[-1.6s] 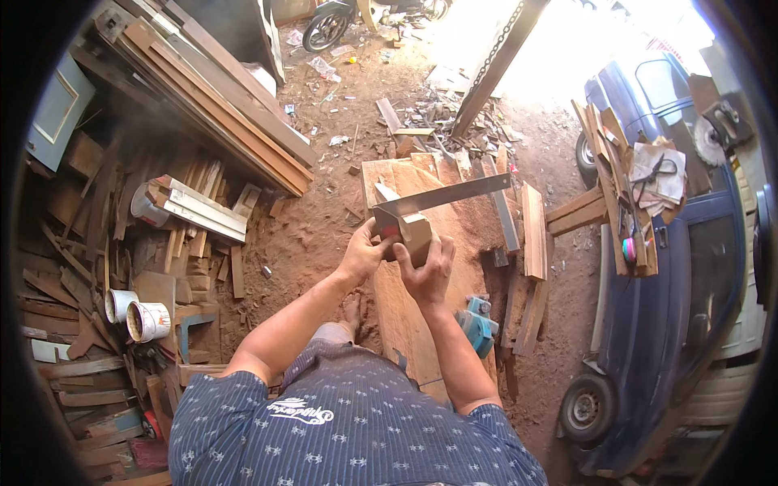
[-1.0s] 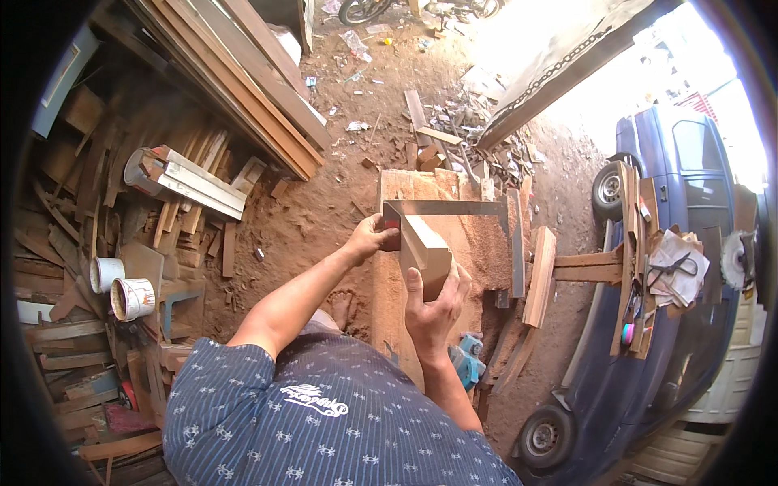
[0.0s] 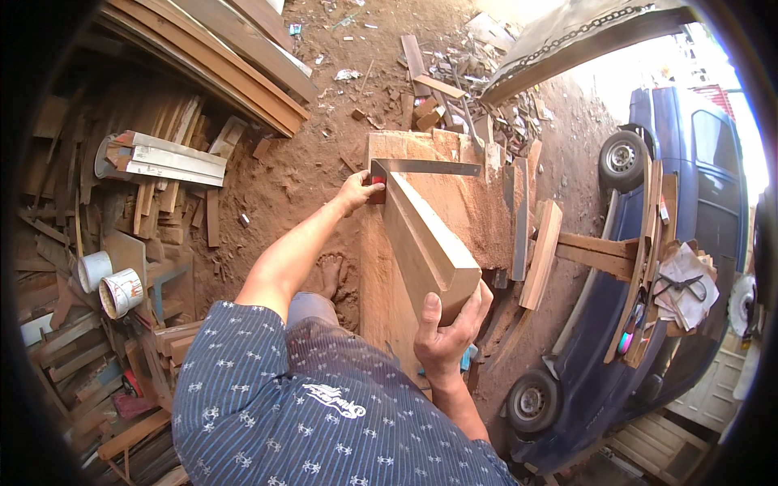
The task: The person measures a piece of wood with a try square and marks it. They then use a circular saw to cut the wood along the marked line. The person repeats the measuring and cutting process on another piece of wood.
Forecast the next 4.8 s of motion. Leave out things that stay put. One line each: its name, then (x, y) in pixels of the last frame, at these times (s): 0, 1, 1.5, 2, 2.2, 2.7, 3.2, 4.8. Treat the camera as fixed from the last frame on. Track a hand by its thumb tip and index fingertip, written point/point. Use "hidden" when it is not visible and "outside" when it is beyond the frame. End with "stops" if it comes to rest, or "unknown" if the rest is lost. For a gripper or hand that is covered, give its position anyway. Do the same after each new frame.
try square with red handle: (418, 166) (418, 172) (438, 197) (447, 220) (449, 219) (450, 238) (483, 235) (479, 243)
long wooden block: (425, 241) (417, 244) (411, 245) (402, 250) (404, 251) (403, 267) (399, 290) (406, 273)
left hand: (384, 185)/(383, 175) (384, 191)/(383, 182) (386, 235)/(389, 217) (376, 288)/(382, 258) (378, 293)/(384, 263) (382, 296)/(389, 273) (454, 234)/(450, 212) (414, 358)/(435, 331)
right hand: (430, 299)/(472, 275) (408, 291)/(458, 265) (393, 292)/(441, 268) (384, 299)/(430, 274) (392, 303)/(430, 274) (382, 316)/(437, 296) (387, 358)/(420, 348) (410, 367)/(433, 349)

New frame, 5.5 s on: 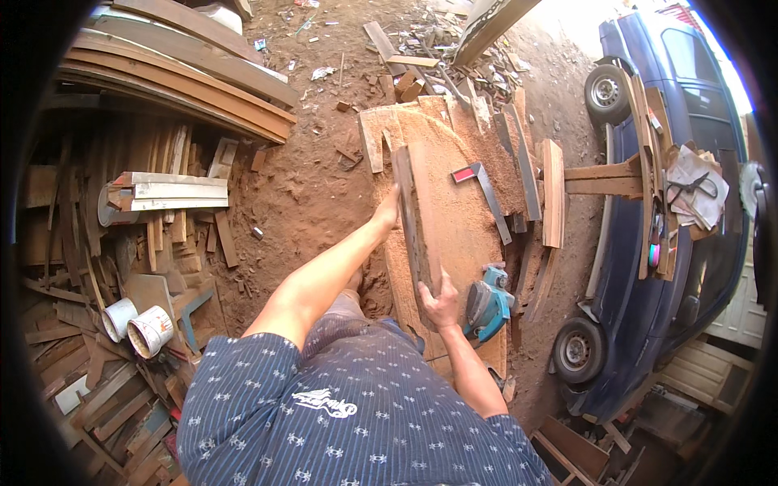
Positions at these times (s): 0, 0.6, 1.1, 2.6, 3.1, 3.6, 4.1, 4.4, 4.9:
long wooden block: (419, 231) (400, 224) (400, 224) (397, 217) (396, 230) (393, 212) stops
teal electric planer: (489, 305) (489, 305) (483, 319) (467, 443) stops
teal and silver circular saw: (496, 382) (496, 382) (496, 382) (471, 375) (490, 408) (449, 383) (434, 378) (430, 365) (429, 348)
left hand: (390, 185)/(400, 191) (291, 258)/(288, 268) (282, 287)/(277, 289) (407, 300)/(434, 289) (422, 295)/(432, 291) (455, 344)/(439, 337) (433, 347)/(425, 338) (427, 337)/(417, 327) (417, 322)/(409, 313)
right hand: (422, 284)/(438, 264) (425, 282)/(448, 266) (489, 304)/(487, 309) (443, 370)/(447, 367) (466, 400)/(478, 398) (453, 423)/(457, 408) (432, 417)/(440, 407) (431, 400)/(438, 390) (430, 383)/(436, 376)

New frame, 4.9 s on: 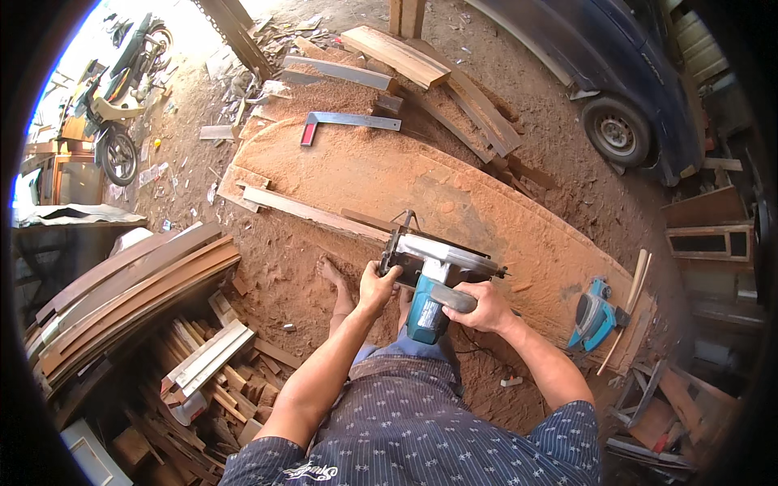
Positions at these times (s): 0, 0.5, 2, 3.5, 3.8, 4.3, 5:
teal and silver circular saw: (435, 277) (419, 270) (380, 260) (351, 239) (340, 243) (329, 241) (294, 232)
left hand: (399, 267)/(389, 267) (386, 262)/(379, 263) (347, 252)/(342, 255) (321, 237)/(318, 240) (314, 236)/(312, 239) (299, 230)/(299, 235) (270, 226)/(276, 230)
right hand: (447, 311)/(452, 298) (430, 304)/(435, 292) (385, 292)/(390, 279) (341, 267)/(346, 258) (330, 267)/(336, 258) (316, 264)/(325, 254) (282, 263)/(293, 250)

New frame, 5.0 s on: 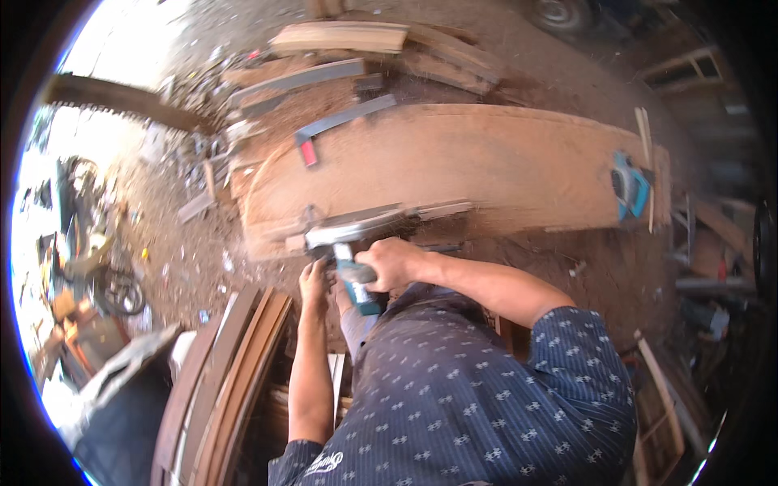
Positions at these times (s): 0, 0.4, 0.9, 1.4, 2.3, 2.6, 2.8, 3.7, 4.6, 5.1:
long wooden block: (416, 214) (416, 214) (416, 214) (416, 214) (416, 214) (416, 214) (327, 236) (442, 194) (420, 206) (408, 212)
teal and silver circular saw: (350, 252) (326, 255) (315, 256) (305, 260) (275, 261) (303, 252) (415, 240) (600, 264) (625, 261) (601, 265)
left hand: (321, 260)/(327, 260) (300, 266)/(304, 267) (287, 269)/(293, 269) (282, 268)/(287, 269) (253, 272)/(259, 275) (267, 260)/(273, 264) (314, 227)/(325, 227) (451, 220)/(453, 172) (356, 252)/(335, 227) (333, 240)/(324, 220)
right hand: (369, 287)/(369, 268) (342, 292)/(344, 274) (325, 296)/(327, 277) (314, 297)/(314, 277) (271, 297)/(276, 281) (314, 295)/(321, 276) (420, 280)/(425, 259) (608, 277)/(604, 276) (645, 275)/(638, 278) (629, 276)/(625, 279)

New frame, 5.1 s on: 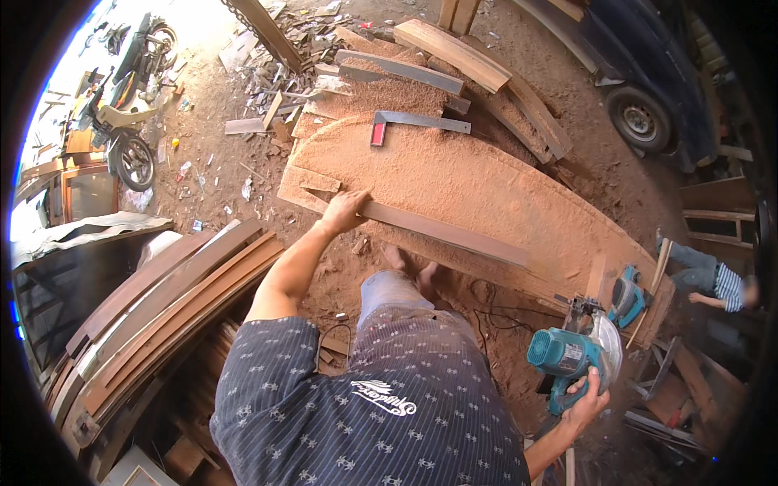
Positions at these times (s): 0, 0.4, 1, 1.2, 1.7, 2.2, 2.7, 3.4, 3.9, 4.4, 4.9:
long wooden block: (438, 231) (390, 217) (375, 205) stops
teal and silver circular saw: (577, 350) (560, 321) (524, 295) (522, 293) (520, 283) (507, 268) (503, 264) (496, 262) (485, 259) (476, 257) (467, 255)
left hand: (365, 220)/(366, 199) (312, 204)/(315, 184) (484, 262)/(475, 264) (493, 265)/(480, 263) (492, 266)/(477, 264) (472, 256)/(457, 255) (468, 256)/(454, 255) (463, 252)/(450, 254) (451, 250)/(440, 251) (444, 249)/(432, 251) (433, 247)/(422, 247)
right hand: (597, 368)/(592, 370) (575, 341)/(574, 334) (533, 327)/(535, 315) (534, 332)/(535, 314) (538, 318)/(537, 301) (528, 298)/(525, 279) (526, 294)/(522, 277) (514, 291)/(515, 278) (503, 287)/(506, 277) (494, 283)/(496, 273) (483, 281)/(484, 271)

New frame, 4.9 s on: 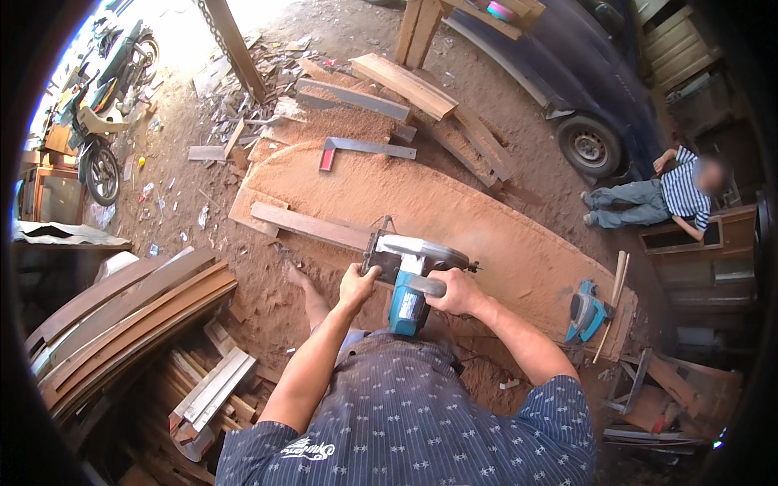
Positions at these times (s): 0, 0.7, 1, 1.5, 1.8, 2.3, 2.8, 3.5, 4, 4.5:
teal and silver circular saw: (411, 273) (398, 271) (388, 268) (372, 267) (363, 266) (349, 264) (333, 257) (310, 252) (296, 246) (282, 242)
left hand: (377, 268)/(367, 271) (365, 268)/(354, 269) (356, 266)/(346, 268) (342, 264)/(333, 264) (332, 260)/(324, 260) (316, 255)/(311, 257) (306, 252)/(301, 254) (285, 246)/(281, 250) (272, 241)/(269, 243) (261, 239)/(259, 241)
right hand: (427, 295)/(428, 287) (410, 294)/(415, 286) (398, 292)/(404, 284) (381, 289)/(387, 283) (371, 290)/(376, 282) (352, 286)/(356, 276) (336, 279)/(342, 272) (310, 274)/(315, 263) (295, 271)/(303, 261) (277, 265)/(286, 255)

